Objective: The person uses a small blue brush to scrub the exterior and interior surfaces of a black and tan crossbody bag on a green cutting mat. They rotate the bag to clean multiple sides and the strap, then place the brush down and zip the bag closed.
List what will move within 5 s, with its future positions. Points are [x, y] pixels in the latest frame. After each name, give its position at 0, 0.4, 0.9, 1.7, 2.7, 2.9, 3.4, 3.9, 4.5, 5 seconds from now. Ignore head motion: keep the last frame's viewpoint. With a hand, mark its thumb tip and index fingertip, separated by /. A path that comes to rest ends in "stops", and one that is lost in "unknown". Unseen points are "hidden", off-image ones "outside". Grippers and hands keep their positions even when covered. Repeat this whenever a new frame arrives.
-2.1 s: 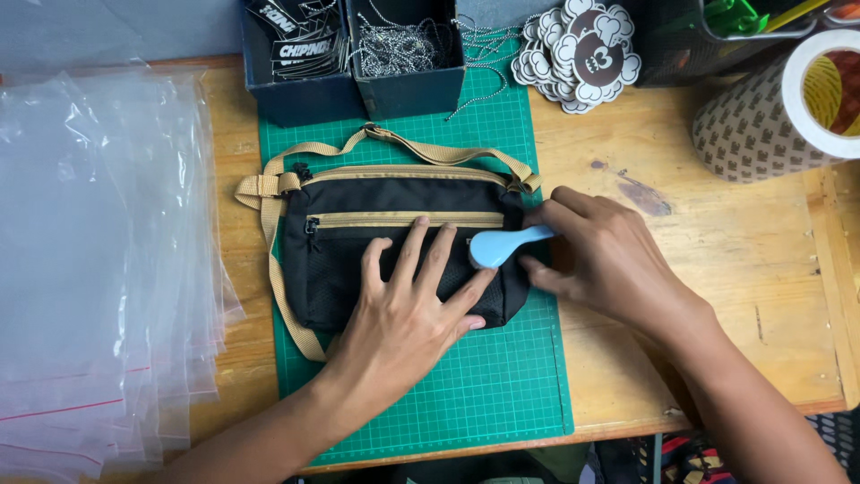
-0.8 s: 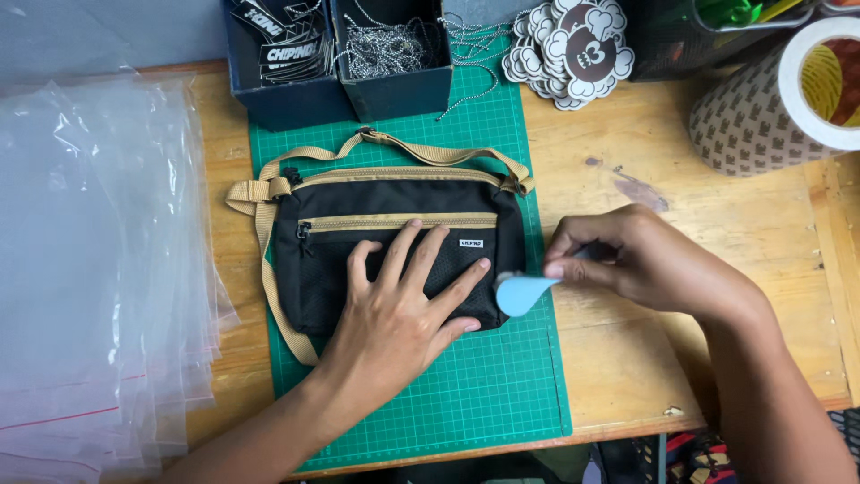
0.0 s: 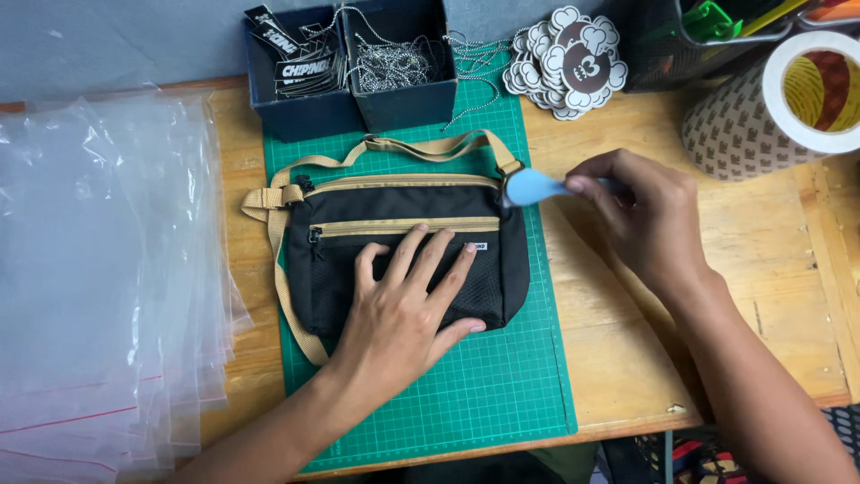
small light blue brush: [546, 187] [571, 148] [509, 218] [402, 202] [510, 277] [525, 301] [544, 304] [549, 234] [532, 192] [505, 249]
left hand: [484, 323]/[472, 249] [481, 323]/[470, 250] [483, 323]/[469, 247] [481, 312]/[449, 240] [422, 277]/[443, 250] [423, 285]/[444, 250] [426, 284]/[447, 251] [424, 284]/[448, 252] [425, 283]/[449, 251] [309, 274]/[305, 246]
right hand: [569, 183]/[579, 184] [594, 153]/[598, 154] [540, 218]/[529, 208] [426, 195]/[433, 196] [537, 269]/[541, 266] [558, 299]/[561, 301] [582, 297]/[580, 300] [577, 228]/[582, 237] [568, 185]/[568, 191] [535, 244]/[540, 249]

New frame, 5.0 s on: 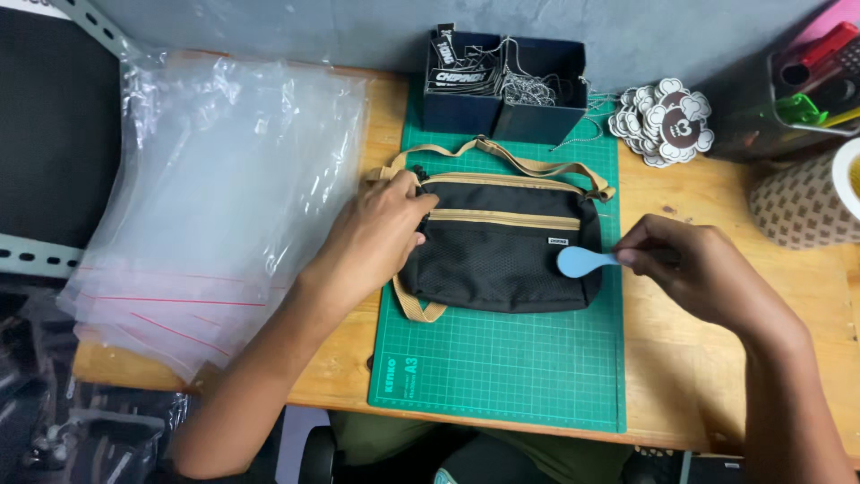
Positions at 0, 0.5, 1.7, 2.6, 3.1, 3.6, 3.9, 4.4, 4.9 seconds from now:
small light blue brush: [591, 259] [484, 233] [459, 197] [479, 213] [751, 230] [566, 238] [579, 210] [518, 244] [584, 234]
black and tan crossbody bag: [500, 243] [502, 243] [500, 235] [528, 203] [531, 269] [519, 295] [521, 296] [520, 294] [517, 286]
left hand: [418, 241]/[424, 216] [411, 218]/[401, 202] [404, 216]/[395, 219] [431, 213]/[455, 237] [417, 186]/[417, 152] [432, 266]/[425, 241] [437, 282]/[418, 261] [437, 279]/[418, 264] [430, 262]/[422, 249]
right hand: [620, 260]/[624, 265] [511, 228]/[509, 223] [478, 206]/[482, 196] [505, 226]/[505, 167] [663, 266]/[664, 241] [601, 260]/[583, 242] [612, 233]/[594, 217] [542, 272]/[529, 248] [618, 244]/[608, 238]

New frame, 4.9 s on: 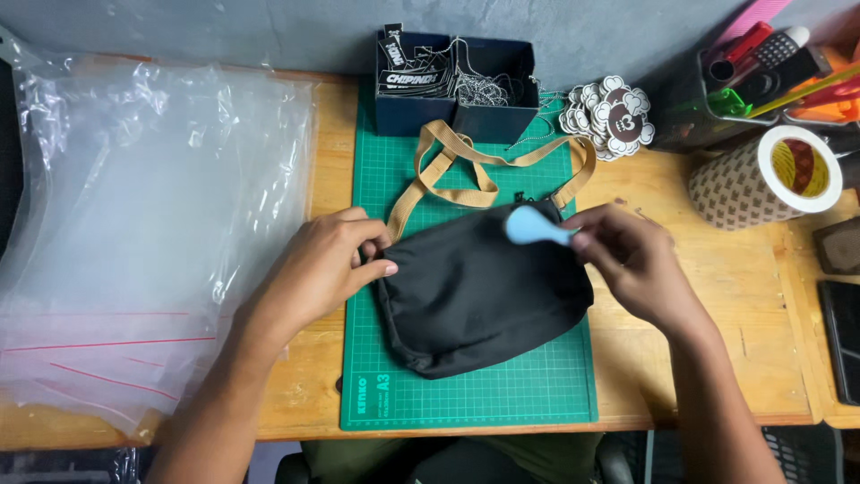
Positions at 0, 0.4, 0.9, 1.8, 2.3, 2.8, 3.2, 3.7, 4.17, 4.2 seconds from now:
small light blue brush: [543, 230] [496, 274] [486, 300] [513, 193] [452, 221] [453, 327] [414, 242] [405, 310] [404, 264] [403, 296]
black and tan crossbody bag: [484, 288] [482, 282] [481, 280] [482, 308] [481, 268] [484, 272] [482, 276] stops
left hand: [393, 271]/[384, 258] [389, 266]/[383, 251] [389, 260]/[386, 247] [387, 303]/[395, 274] [384, 231]/[386, 227] stops
right hand: [576, 238]/[566, 232] [528, 269]/[518, 269] [515, 288]/[508, 290] [545, 201]/[535, 193] [489, 225]/[480, 214] [469, 310]/[469, 322] [442, 237]/[429, 235] [433, 300]/[426, 305] [430, 276]/[426, 279] [430, 287]/[426, 289]

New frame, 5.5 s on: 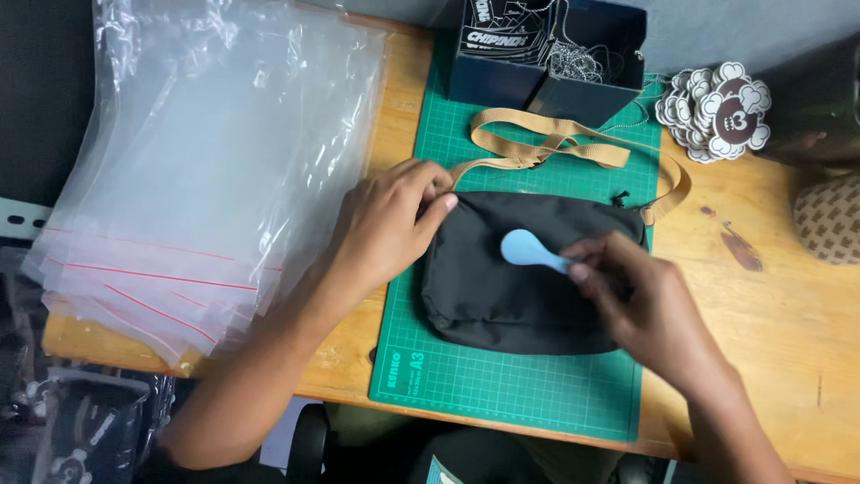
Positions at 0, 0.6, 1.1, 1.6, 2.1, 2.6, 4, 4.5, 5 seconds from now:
small light blue brush: [537, 253] [586, 293] [592, 298] [592, 308] [592, 314] [494, 267] [595, 273] [637, 233] [645, 228]
black and tan crossbody bag: [533, 272] [535, 272] [533, 273] [535, 271] [534, 271] [536, 272] [534, 269] [555, 272] [534, 266]
left hand: [451, 198]/[444, 197] [453, 325]/[462, 186] [453, 319]/[461, 187] [455, 316]/[462, 185] [451, 314]/[461, 182] [448, 316]/[462, 178] [449, 315]/[454, 179] [539, 337]/[584, 222] [539, 334]/[568, 218]
right hand: [575, 273]/[566, 262] [646, 286]/[612, 282] [649, 301]/[624, 300] [641, 308]/[622, 313] [639, 310]/[622, 316] [528, 277]/[514, 272] [634, 287]/[616, 285] [676, 244]/[660, 236] [687, 242]/[674, 243]

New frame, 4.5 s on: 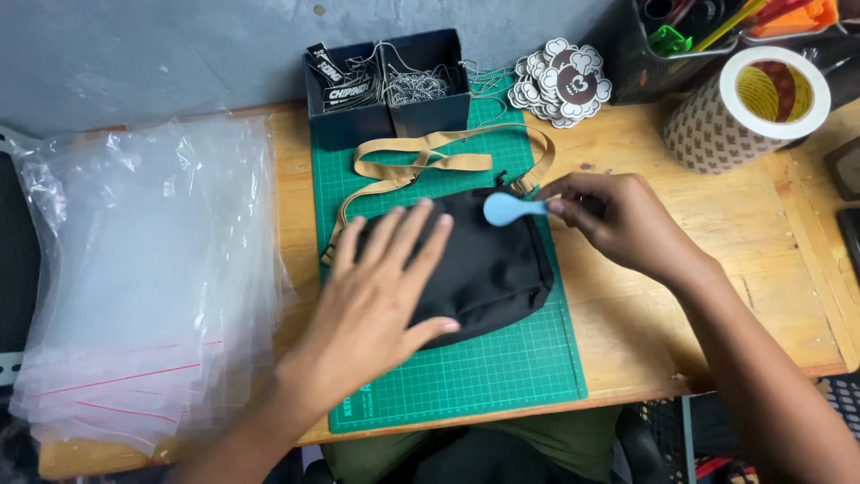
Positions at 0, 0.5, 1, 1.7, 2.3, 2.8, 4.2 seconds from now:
small light blue brush: [517, 208] [521, 202] [472, 195] [544, 293] [606, 259] [483, 310] [407, 340]
left hand: [459, 328]/[447, 216] [473, 325]/[456, 215] [473, 322]/[478, 246] [471, 324]/[478, 248] [468, 346]/[477, 249] [461, 356]/[478, 247] [375, 303]/[385, 258]
right hand: [551, 207]/[538, 204] [558, 202]/[551, 206] [503, 198]/[492, 194] [573, 277]/[568, 288] [650, 254]/[639, 256] [516, 302]/[505, 303] [440, 330]/[431, 332]

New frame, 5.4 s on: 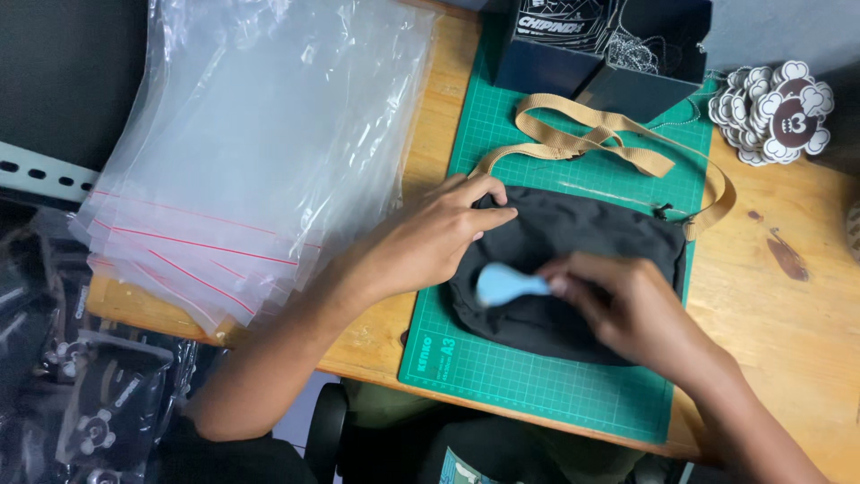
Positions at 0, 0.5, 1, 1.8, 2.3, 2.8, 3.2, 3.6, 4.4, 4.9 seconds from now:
small light blue brush: [515, 284] [498, 251] [493, 232] [493, 216] [506, 195] [528, 173] [546, 162] [508, 194] [458, 293] [491, 272]
black and tan crossbody bag: [567, 276] [562, 278] [551, 266] [553, 263] [553, 260] [556, 261] [553, 254] [556, 256] [567, 256] [572, 242]
left hand: [475, 232]/[516, 216] [437, 243]/[514, 167] [442, 292]/[479, 143] [468, 305]/[473, 128] [468, 301]/[473, 131] [478, 195]/[472, 185] [466, 189]/[466, 179] [466, 189]/[469, 180] [491, 187]/[466, 189] [499, 189]/[470, 192]
right hand: [552, 286]/[540, 283] [532, 247]/[525, 247] [530, 223]/[526, 224] [532, 214]/[530, 214] [548, 202]/[549, 207] [564, 189]/[562, 183] [570, 188]/[569, 182] [552, 200]/[550, 193] [491, 272]/[491, 279] [518, 254]/[522, 257]

